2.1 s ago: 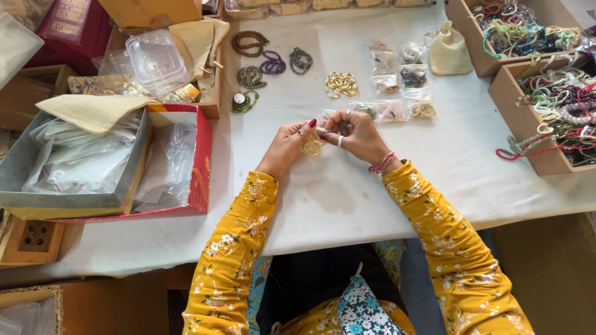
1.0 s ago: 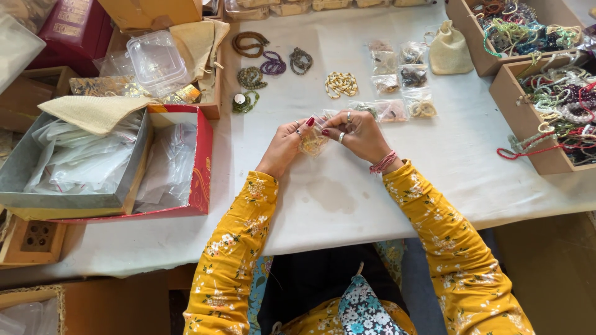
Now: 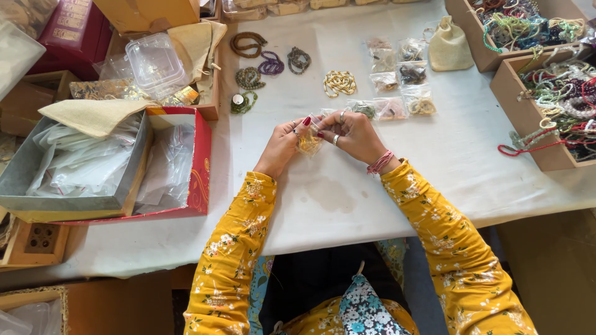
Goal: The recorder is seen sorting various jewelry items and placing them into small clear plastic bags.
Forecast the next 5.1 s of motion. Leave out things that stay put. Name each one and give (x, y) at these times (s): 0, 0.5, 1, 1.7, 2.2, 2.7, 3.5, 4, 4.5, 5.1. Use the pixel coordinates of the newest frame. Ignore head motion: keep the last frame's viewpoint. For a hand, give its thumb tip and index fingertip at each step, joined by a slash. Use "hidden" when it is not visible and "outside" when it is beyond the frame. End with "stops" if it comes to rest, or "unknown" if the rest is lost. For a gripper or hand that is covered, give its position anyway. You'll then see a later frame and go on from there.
small clear bag of pale yellow beads: (310, 140) (313, 144) (311, 143) (311, 142) (312, 137) (309, 138) (353, 93) (362, 53) (368, 58) (368, 58)
left hand: (306, 122)/(319, 120) (312, 126)/(323, 124) (313, 127)/(323, 121) (313, 128)/(323, 122) (309, 123)/(319, 121) (311, 125)/(315, 117) (316, 128)/(318, 121) (334, 154)/(336, 139) (338, 155)/(341, 140) (345, 164)/(350, 146)
right hand: (321, 134)/(321, 127) (324, 135)/(324, 135) (323, 136)/(320, 133) (321, 140)/(320, 136) (328, 122)/(328, 111) (323, 133)/(323, 117) (367, 86)/(364, 76) (377, 37)/(370, 28) (255, 44)/(244, 36) (186, 175)/(167, 162)

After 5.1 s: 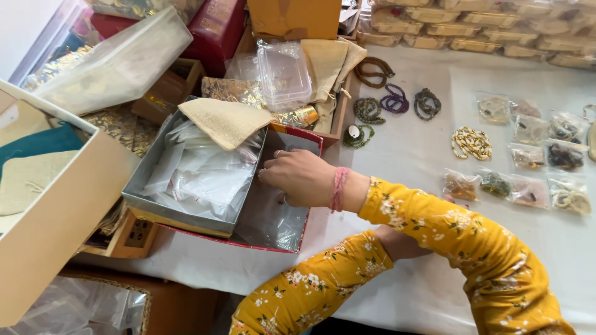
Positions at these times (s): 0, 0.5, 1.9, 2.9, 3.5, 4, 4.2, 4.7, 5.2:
small clear zip bag: hidden hidden hidden (272, 194) (381, 180) (427, 169) (428, 169) (434, 175) (430, 198)
left hand: (448, 233)/(462, 216) (446, 239)/(466, 223) (455, 242)/(466, 210) (459, 246)/(472, 213) (448, 221)/(433, 214) (441, 192)/(445, 166) (415, 156)/(425, 155) (335, 146)/(298, 143) (420, 176)/(408, 142)
right hand: (285, 200)/(271, 183) (306, 197)/(319, 180) (277, 221)/(281, 215) (288, 205)/(285, 203) (400, 163)/(393, 162) (450, 163)/(441, 163) (446, 166)/(439, 164) (449, 171)/(444, 169) (432, 184)/(427, 181)

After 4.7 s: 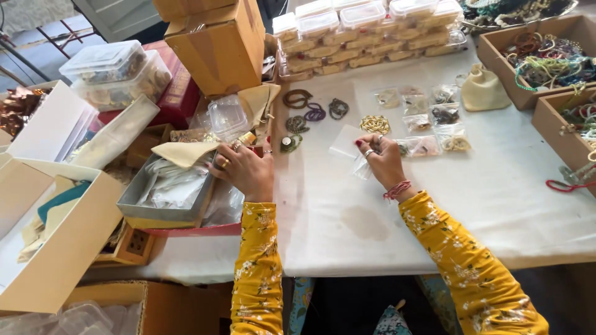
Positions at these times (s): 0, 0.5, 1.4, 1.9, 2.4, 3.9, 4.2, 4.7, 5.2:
small clear zip bag: (352, 149) (351, 165) (355, 165) (348, 165) (344, 159) (349, 151) (352, 156) (355, 154) (356, 150)
left hand: (264, 144)/(238, 148) (329, 148)/(310, 126) (270, 147)/(255, 143) (338, 162)/(340, 140) (333, 157)/(335, 145) (347, 148)/(341, 138) (366, 169)/(347, 124) (362, 164)/(357, 132) (364, 167)/(359, 140)
right hand: (360, 142)/(358, 142) (348, 154)/(345, 154) (350, 152)/(348, 149) (346, 160)/(342, 148) (357, 151)/(355, 139) (354, 152)/(357, 150) (356, 148)/(357, 145) (362, 150)/(354, 150) (366, 157)/(363, 153)

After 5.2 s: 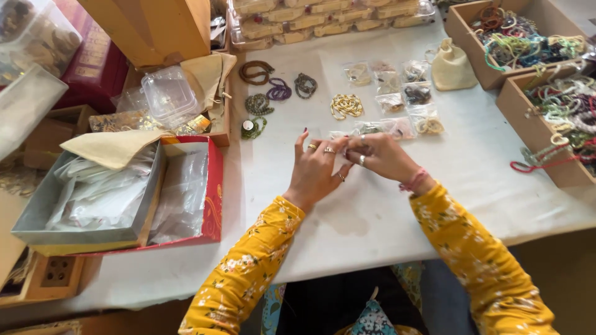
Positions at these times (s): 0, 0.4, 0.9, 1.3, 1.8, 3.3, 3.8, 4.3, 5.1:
small clear zip bag: (339, 147) (326, 148) (321, 141) (321, 142) hidden (330, 148) (315, 144) (316, 144) (340, 156)
green bead strand with white round tag: (252, 128) (252, 128) (252, 128) (252, 128) (253, 132) (350, 156) (348, 160) (345, 162) (365, 133)
left hand: (348, 166)/(344, 137) (338, 154)/(324, 125) (340, 154)/(312, 120) (335, 150)/(317, 130) (345, 159)/(334, 134) (336, 160)/(325, 136) (323, 150)/(309, 129) (325, 151)/(312, 128) (351, 173)/(339, 142)
right hand: (350, 155)/(346, 151) (330, 140)/(323, 135) (324, 136)/(324, 132) (323, 132)/(325, 128) (266, 143)/(245, 133) (354, 147)/(348, 135) (360, 149)/(349, 146) (349, 170)/(357, 163) (383, 121)/(383, 115)

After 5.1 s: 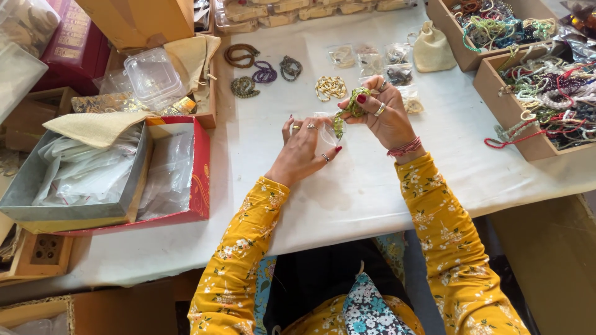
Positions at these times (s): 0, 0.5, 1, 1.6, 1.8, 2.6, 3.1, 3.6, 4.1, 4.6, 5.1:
small clear zip bag: (325, 133) (325, 136) (325, 136) (327, 130) (320, 126) (323, 133) (322, 129) (324, 118) stops
green bead strand with white round tag: (349, 110) (330, 128) (330, 129) (324, 130) (319, 125) (323, 133) (322, 133) (325, 123) (320, 123) (324, 123) (325, 124)
left hand: (336, 149)/(324, 119) (337, 147)/(322, 117) (335, 146)/(323, 119) (334, 141)/(323, 118) (328, 134)/(316, 113) (334, 141)/(320, 114) (333, 142)/(319, 112) (326, 130)/(326, 121) (318, 132)/(323, 114) (315, 119)/(318, 114) (317, 120)/(320, 119)
right hand: (364, 95)/(365, 89) (336, 122)/(335, 115) (340, 126)/(332, 117) (344, 108)/(343, 103) (337, 122)/(332, 115) (336, 124)/(333, 118) (329, 129)/(328, 128) (337, 114)/(334, 111) (334, 119)/(335, 114) (336, 116)/(337, 113) (336, 114)/(337, 111)

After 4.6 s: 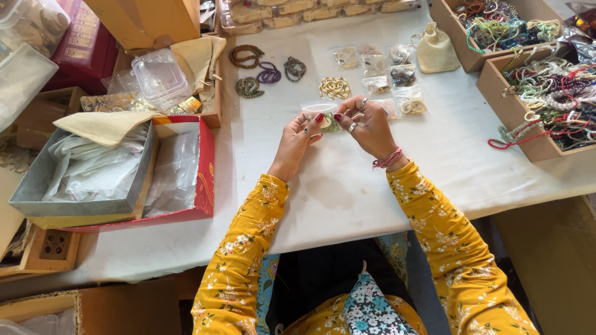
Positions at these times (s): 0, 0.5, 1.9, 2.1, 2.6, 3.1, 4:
small clear zip bag: (321, 119) (324, 121) (321, 130) (319, 130) (319, 129) (318, 123) (394, 100)
green bead strand with white round tag: (326, 123) (327, 125) (322, 137) (319, 135) (319, 132) (321, 130) (396, 102)
left hand: (317, 119)/(320, 114) (319, 121)/(322, 120) (314, 117)/(318, 119) (310, 114)/(314, 117) (306, 125)/(312, 115) (317, 125)/(313, 110) (302, 111)/(302, 110)
right hand: (338, 116)/(339, 113) (338, 114)/(339, 112) (332, 119)/(330, 117) (333, 119)/(330, 110) (333, 122)/(330, 116) (330, 124)/(328, 113) (411, 83)/(404, 83)

